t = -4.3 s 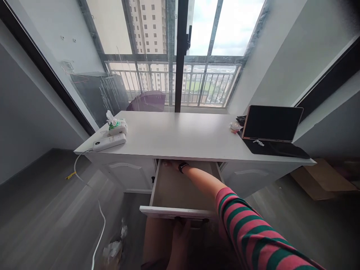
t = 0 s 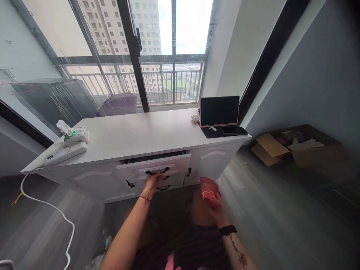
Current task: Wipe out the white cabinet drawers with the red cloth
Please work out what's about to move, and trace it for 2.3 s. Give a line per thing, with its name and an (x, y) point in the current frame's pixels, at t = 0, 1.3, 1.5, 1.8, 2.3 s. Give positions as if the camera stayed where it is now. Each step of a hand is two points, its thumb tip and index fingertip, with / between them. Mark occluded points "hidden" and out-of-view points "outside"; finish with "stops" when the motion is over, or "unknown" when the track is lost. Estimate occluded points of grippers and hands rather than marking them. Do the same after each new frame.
left hand: (159, 172)/(157, 171) (130, 221)/(131, 214) (128, 224)/(128, 218) (129, 230)/(127, 222) (134, 229)/(133, 220)

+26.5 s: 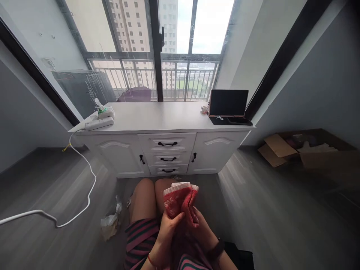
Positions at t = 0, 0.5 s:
right hand: (181, 221)/(181, 206) (188, 205)/(186, 199)

